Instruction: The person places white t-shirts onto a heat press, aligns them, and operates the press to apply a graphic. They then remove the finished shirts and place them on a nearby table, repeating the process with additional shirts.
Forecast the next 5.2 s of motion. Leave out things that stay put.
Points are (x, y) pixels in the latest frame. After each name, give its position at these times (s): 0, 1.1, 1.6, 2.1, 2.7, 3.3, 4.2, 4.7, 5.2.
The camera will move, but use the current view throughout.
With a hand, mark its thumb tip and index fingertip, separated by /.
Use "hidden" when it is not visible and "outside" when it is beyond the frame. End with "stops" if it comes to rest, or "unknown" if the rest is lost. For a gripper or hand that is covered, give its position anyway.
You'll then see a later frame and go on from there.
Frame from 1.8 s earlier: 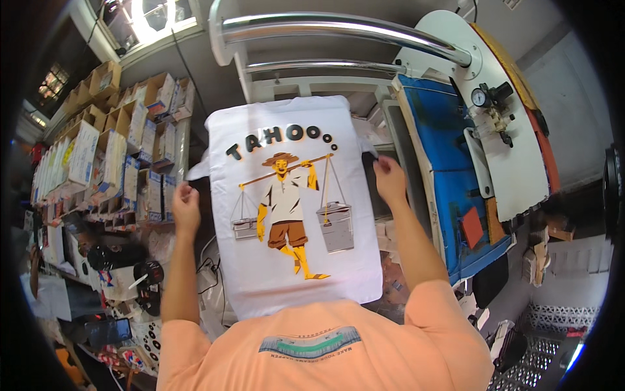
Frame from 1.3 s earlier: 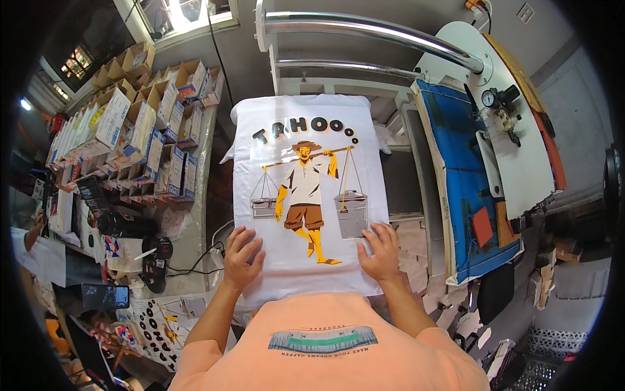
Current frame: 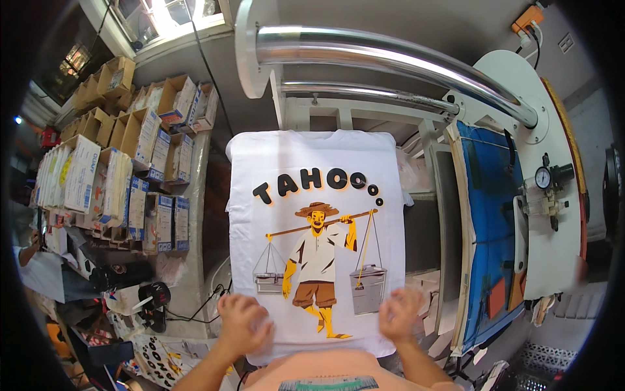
white Tahooo t-shirt with glossy transfer: (316, 249) (319, 239) (319, 244) (319, 254) (319, 254) (315, 252) (320, 266) stops
left hand: (265, 322)/(260, 310) (233, 134)/(232, 137) (244, 241)/(242, 237) (270, 320)/(269, 312) (271, 319)/(267, 309) (221, 245)/(218, 232) (261, 316)/(263, 313) (266, 315)/(265, 312) (267, 315)/(267, 313)
right hand: (384, 307)/(390, 300) (395, 138)/(394, 138) (395, 236)/(400, 228) (370, 316)/(376, 305) (369, 314)/(375, 303) (414, 243)/(418, 237) (377, 313)/(381, 303) (378, 313)/(383, 303) (535, 278)/(532, 276)

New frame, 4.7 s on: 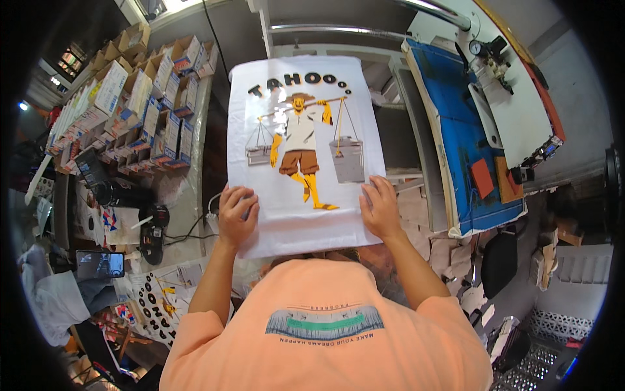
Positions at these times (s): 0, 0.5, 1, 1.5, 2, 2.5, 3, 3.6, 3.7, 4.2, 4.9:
sliding heat press head with blue plate: (478, 119) (480, 120) (440, 110) (336, 118) (304, 156) stops
left hand: (255, 205)/(254, 199) (256, 205)/(256, 200) (255, 199)/(256, 186) (228, 255)/(226, 250) (239, 315)/(227, 309) (302, 331)/(282, 322) outside outside outside (370, 390)/outside outside
right hand: (363, 198)/(366, 186) (519, 163)/(518, 169) (471, 171)/(478, 161) (347, 183)/(414, 131) (308, 171)/(362, 124) outside outside outside outside outside outside

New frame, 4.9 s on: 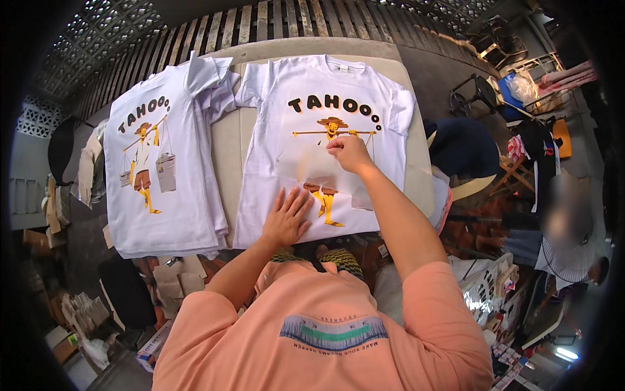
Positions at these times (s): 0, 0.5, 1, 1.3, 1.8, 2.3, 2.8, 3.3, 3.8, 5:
white Tahooo printed t-shirt: (325, 152) (325, 152) (325, 152) (325, 152) (325, 152) (334, 182) (398, 302) (332, 352) (274, 387) outside
translucent transfer film: (327, 149) (324, 144) (384, 123) (486, 168) (384, 333) (373, 336) (397, 337) stops
left hand: (308, 222)/(310, 198) (309, 224)/(312, 199) (309, 223)/(310, 199) (307, 234)/(309, 210) (292, 101)/(284, 89) (349, 166)/(359, 155) (366, 335)/(379, 321) (350, 369)/(357, 369) outside outside
right hand: (330, 150)/(329, 148) (323, 135)/(322, 133) (439, 117)/(440, 115) (502, 218)/(504, 219) (345, 363)/(348, 361) (341, 356)/(342, 355) (372, 345)/(377, 346) (316, 370)/(324, 368) outside outside

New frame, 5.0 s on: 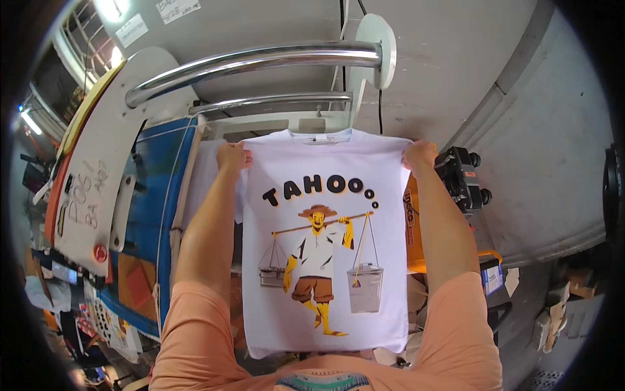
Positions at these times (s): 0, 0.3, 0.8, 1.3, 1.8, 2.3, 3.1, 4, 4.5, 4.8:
white Tahooo t-shirt with glossy transfer: (200, 181) (200, 181) (200, 181) (200, 181) (200, 181) (200, 181) (200, 181) (144, 234) (138, 243) (87, 295)
sliding heat press head with blue plate: (122, 210) (122, 210) (122, 210) (122, 210) (124, 216) (135, 236) (170, 260) (107, 279) (68, 344) (68, 344)
white Tahooo printed t-shirt: (322, 249) (322, 225) (322, 219) (322, 219) (322, 219) (322, 219) (322, 219) (322, 219) hidden hidden
left hand: (243, 142)/(244, 144) (272, 182)/(267, 163) (265, 316)/(254, 295) (237, 318)/(224, 300) (111, 260)/(104, 263) (153, 278)/(130, 269) (166, 342)/(166, 339) (136, 272)/(142, 272) (110, 271)/(113, 270) (94, 342)/(91, 333)
right hand: (411, 146)/(412, 147) (375, 177)/(388, 157) (385, 300)/(408, 278) (373, 305)/(391, 285) (287, 326)/(280, 322) (233, 306)/(228, 298) (288, 278)/(363, 277) (305, 275)/(322, 274) (209, 267)/(216, 256) (42, 235)/(50, 196)

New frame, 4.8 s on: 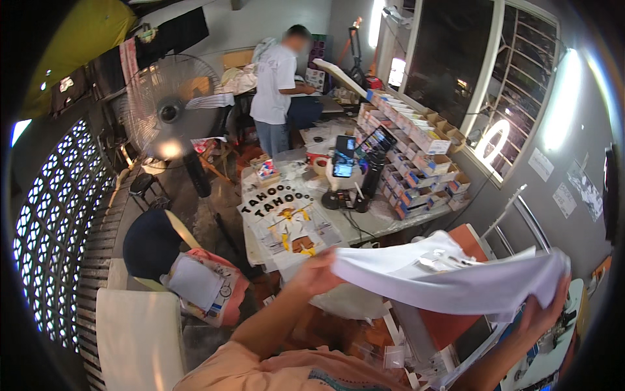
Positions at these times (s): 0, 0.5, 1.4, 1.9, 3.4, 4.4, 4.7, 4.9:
white Tahooo t-shirt with glossy transfer: (449, 274) (81, 272) (133, 362) (136, 356) hidden hidden hidden hidden
plain white t-shirt: hidden hidden hidden hidden (355, 371) (358, 364) (378, 340) (383, 331)
right hand: (558, 280)/(557, 267) (131, 203)/(136, 203) (323, 319)/(325, 314) (368, 380)/(372, 380) outside outside outside outside

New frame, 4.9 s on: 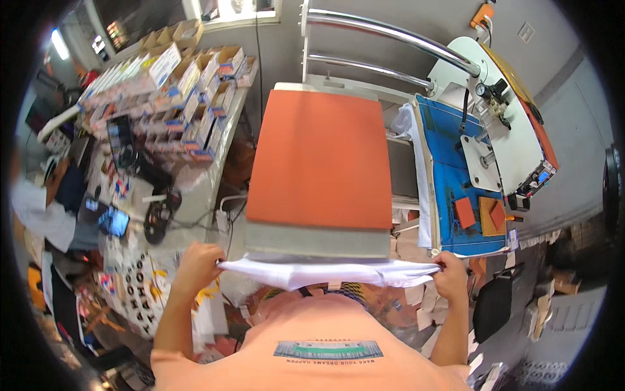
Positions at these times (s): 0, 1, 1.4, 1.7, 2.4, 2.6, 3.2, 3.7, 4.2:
plain white t-shirt: (327, 274) (319, 160) (318, 185) (315, 185) (319, 189) (315, 186) (315, 204) (317, 209) (316, 221)
left hand: (225, 267)/(220, 259) (220, 82)/(217, 76) (246, 183)/(260, 193) (224, 183)/(228, 184) (227, 201)/(232, 205) (212, 199)/(220, 203) (222, 203)/(222, 200) (226, 166)/(221, 164) (176, 181)/(169, 184)
right hand: (430, 271)/(430, 262) (433, 108)/(438, 107) (392, 188)/(379, 197) (410, 194)/(403, 197) (405, 224)/(398, 226) (412, 224)/(403, 225) (401, 209)/(404, 212) (409, 184)/(415, 181) (470, 214)/(469, 211)

